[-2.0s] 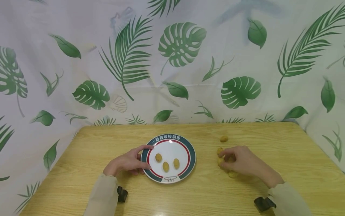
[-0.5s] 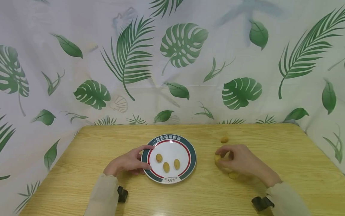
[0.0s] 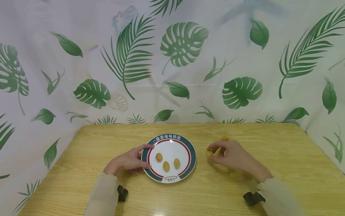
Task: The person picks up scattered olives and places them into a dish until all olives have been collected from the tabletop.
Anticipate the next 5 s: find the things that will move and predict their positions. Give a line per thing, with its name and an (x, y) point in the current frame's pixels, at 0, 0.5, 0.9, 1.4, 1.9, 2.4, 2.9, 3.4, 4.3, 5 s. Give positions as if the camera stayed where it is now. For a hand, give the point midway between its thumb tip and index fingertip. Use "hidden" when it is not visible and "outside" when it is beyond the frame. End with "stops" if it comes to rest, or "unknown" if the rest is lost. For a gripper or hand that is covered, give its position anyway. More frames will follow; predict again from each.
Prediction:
yellow-green olive: (209, 154) (200, 153) (193, 153) (183, 153) (176, 153) (173, 154) (170, 157) stops
right hand: (211, 152) (203, 151) (195, 151) (187, 151) (180, 151) (177, 152) (175, 155) (174, 155) (180, 151) (191, 147)

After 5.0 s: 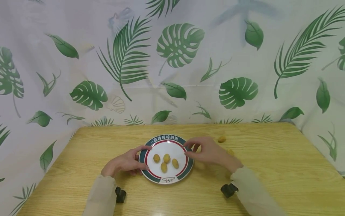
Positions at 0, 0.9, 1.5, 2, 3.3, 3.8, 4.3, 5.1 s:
right hand: (189, 148) (208, 144) (219, 140) (228, 141) (228, 149) (229, 150) (230, 150) (226, 147)

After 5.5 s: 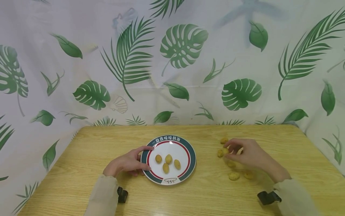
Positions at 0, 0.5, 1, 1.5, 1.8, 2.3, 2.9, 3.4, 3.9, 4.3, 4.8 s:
yellow-green olive: (225, 151) (219, 151) (210, 150) (204, 152) (200, 152) (192, 152) (184, 152) (181, 152) (180, 155) stops
right hand: (226, 149) (220, 149) (212, 149) (205, 150) (202, 150) (195, 150) (187, 150) (185, 151) (183, 152) (184, 152) (188, 148)

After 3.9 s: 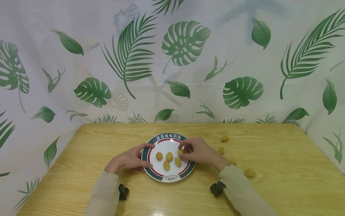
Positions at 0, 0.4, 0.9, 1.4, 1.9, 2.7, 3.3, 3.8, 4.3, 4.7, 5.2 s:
right hand: (184, 150) (184, 150) (188, 146) (195, 144) (203, 142) (216, 145) (226, 147) (234, 151) (241, 157) (246, 161) (248, 167)

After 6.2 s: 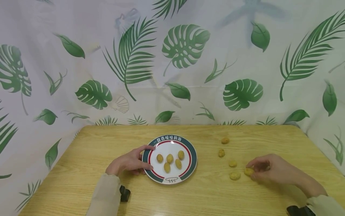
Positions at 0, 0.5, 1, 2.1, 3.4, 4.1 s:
yellow-green olive: (249, 172) (245, 167) (237, 160) (217, 150) (192, 146) (182, 147)
right hand: (247, 166) (244, 162) (238, 156) (219, 148) (196, 145) (187, 145)

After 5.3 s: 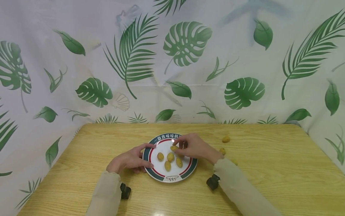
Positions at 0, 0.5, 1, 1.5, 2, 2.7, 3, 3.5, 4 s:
right hand: (179, 146) (179, 148) (180, 146) (184, 145) (190, 145) (200, 146) (205, 147) (211, 151) (221, 154)

